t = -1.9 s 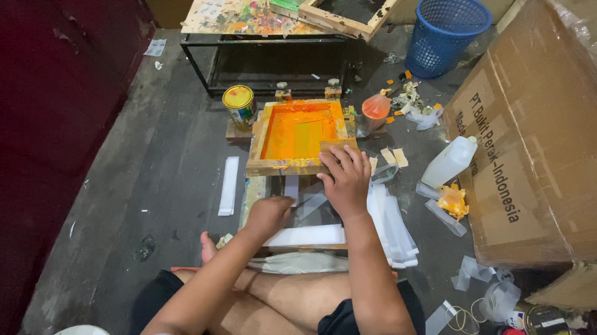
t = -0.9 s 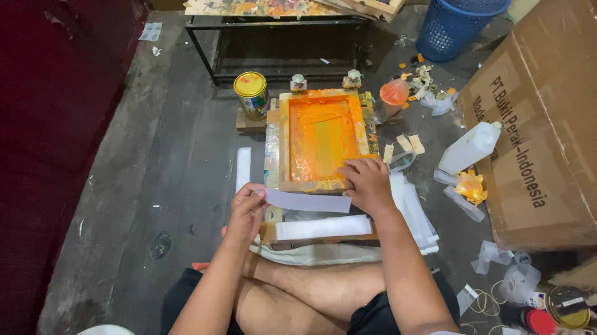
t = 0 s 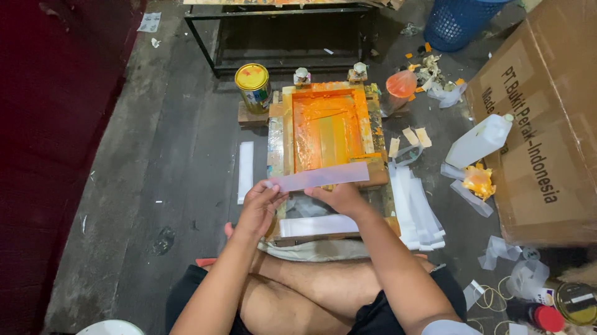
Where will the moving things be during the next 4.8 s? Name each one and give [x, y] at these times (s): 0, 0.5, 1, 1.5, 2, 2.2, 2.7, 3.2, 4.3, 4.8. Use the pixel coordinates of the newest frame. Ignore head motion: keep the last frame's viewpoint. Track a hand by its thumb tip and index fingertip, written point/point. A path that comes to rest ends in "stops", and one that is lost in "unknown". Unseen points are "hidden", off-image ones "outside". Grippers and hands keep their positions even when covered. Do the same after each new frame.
translucent plastic strip: [318, 177] [333, 193] [316, 193] [298, 182] [294, 176] [295, 177] [299, 175] [301, 173] [306, 175] [314, 186]
left hand: [277, 187]/[274, 186] [296, 196]/[295, 189] [284, 188]/[284, 184] [264, 180]/[265, 174] [259, 178]/[259, 172] [259, 179]/[259, 173] [264, 179]/[263, 174] [263, 181]/[263, 178] [266, 181]/[263, 171] [272, 183]/[268, 172]
right hand: [308, 197]/[317, 176] [293, 189]/[286, 179] [301, 185]/[291, 181] [308, 179]/[299, 173] [327, 172]/[317, 162] [331, 173]/[321, 164] [340, 172]/[334, 168] [342, 169]/[337, 165] [348, 182]/[317, 156] [305, 197]/[300, 165]

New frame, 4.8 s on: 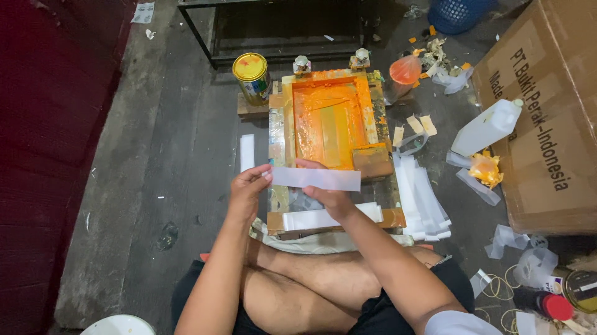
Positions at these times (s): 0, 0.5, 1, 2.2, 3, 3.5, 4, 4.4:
translucent plastic strip: [314, 178] [330, 191] [329, 190] [298, 182] [286, 179] [282, 176] [286, 176] [286, 173]
left hand: [272, 176]/[268, 165] [291, 192]/[289, 176] [287, 190]/[286, 177] [258, 182]/[260, 170] [247, 182]/[248, 170] [245, 182]/[245, 170] [250, 179]/[251, 169] [251, 192]/[249, 180]
right hand: [305, 190]/[299, 157] [291, 189]/[285, 176] [294, 183]/[286, 174] [302, 178]/[291, 171] [305, 176]/[293, 169] [310, 173]/[300, 165] [314, 172]/[311, 162] [313, 153]/[311, 144]

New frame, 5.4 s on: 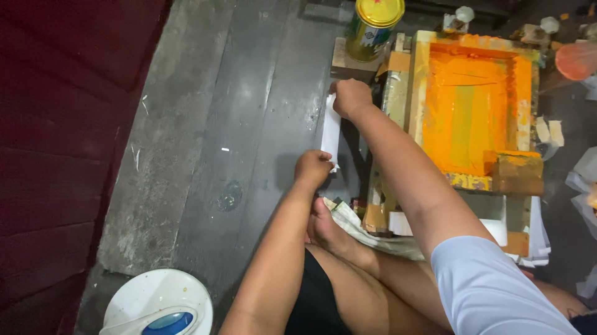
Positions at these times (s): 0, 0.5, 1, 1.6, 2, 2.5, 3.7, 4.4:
translucent plastic strip: hidden hidden hidden [444, 227] [444, 227] [441, 226] [456, 232] [490, 225]
left hand: [331, 165]/[330, 158] [336, 162]/[327, 156] [354, 168]/[351, 168] [411, 232]/[415, 215] [420, 235]/[419, 212] [416, 234]/[416, 210] [433, 238]/[430, 216] [434, 215]/[444, 196]
right hand: [340, 98]/[332, 97] [332, 110]/[327, 97] [393, 187]/[384, 169] [460, 228]/[455, 206] [456, 233]/[445, 207] [458, 235]/[445, 212] [468, 235]/[454, 209] [499, 234]/[489, 202]

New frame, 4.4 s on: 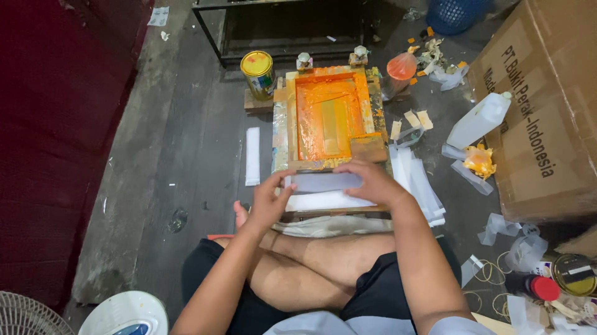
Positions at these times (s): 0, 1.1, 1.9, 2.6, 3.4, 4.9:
translucent plastic strip: [323, 181] [320, 163] [325, 164] [342, 179] [337, 176] [313, 165]
left hand: [294, 186]/[295, 171] [279, 173]/[280, 169] [281, 175]/[281, 172] [303, 188]/[302, 185] [293, 184]/[292, 184] [273, 173]/[273, 176]
right hand: [346, 191]/[335, 170] [356, 152]/[354, 148] [347, 171]/[332, 151] [305, 189]/[302, 182] [311, 186]/[310, 190] [331, 163]/[329, 176]

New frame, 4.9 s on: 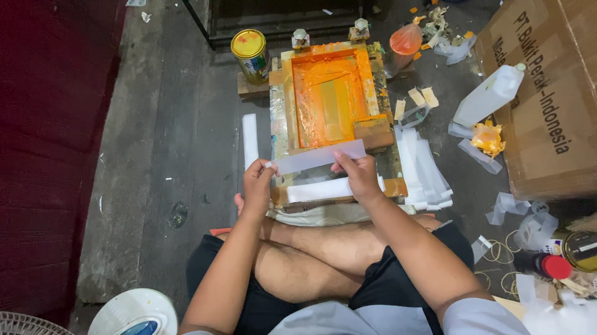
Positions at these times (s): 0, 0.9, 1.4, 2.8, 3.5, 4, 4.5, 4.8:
translucent plastic strip: [317, 156] [314, 154] [317, 150] [320, 154] [324, 152] [325, 151] [330, 153] [339, 162]
left hand: [274, 167]/[274, 170] [272, 166]/[273, 170] [274, 162]/[275, 163] [272, 173]/[279, 160] [282, 166]/[278, 156] [280, 166]/[277, 157] [284, 167]/[279, 158] [293, 172]/[289, 164]
right hand: [335, 152]/[333, 167] [355, 144]/[355, 145] [358, 144]/[357, 138] [366, 143]/[361, 137] [360, 143]/[362, 131] [362, 144]/[371, 123] [346, 152]/[345, 141] [320, 170]/[319, 158]

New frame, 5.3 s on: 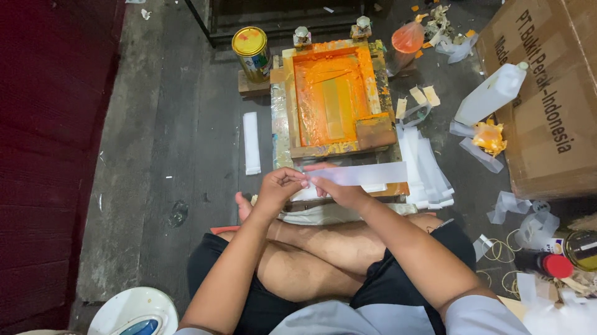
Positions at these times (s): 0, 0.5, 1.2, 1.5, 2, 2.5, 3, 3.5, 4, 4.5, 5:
translucent plastic strip: [355, 175] [355, 175] [350, 171] [345, 168] [330, 169] [315, 168] [307, 168] stops
left hand: [309, 182]/[305, 173] [312, 185]/[308, 175] [304, 182]/[300, 173] [302, 183]/[304, 171] [286, 180]/[293, 166] [270, 178]/[279, 169] [263, 174]/[272, 170] stops
right hand: [312, 179]/[305, 167] [309, 180]/[302, 171] [317, 173]/[309, 166] [318, 172]/[310, 164] [324, 165]/[317, 156] [327, 162]/[321, 154] [331, 159]/[326, 151] [341, 151]/[336, 145] [349, 145]/[339, 136] [353, 159]/[345, 136] [350, 147]/[348, 145]

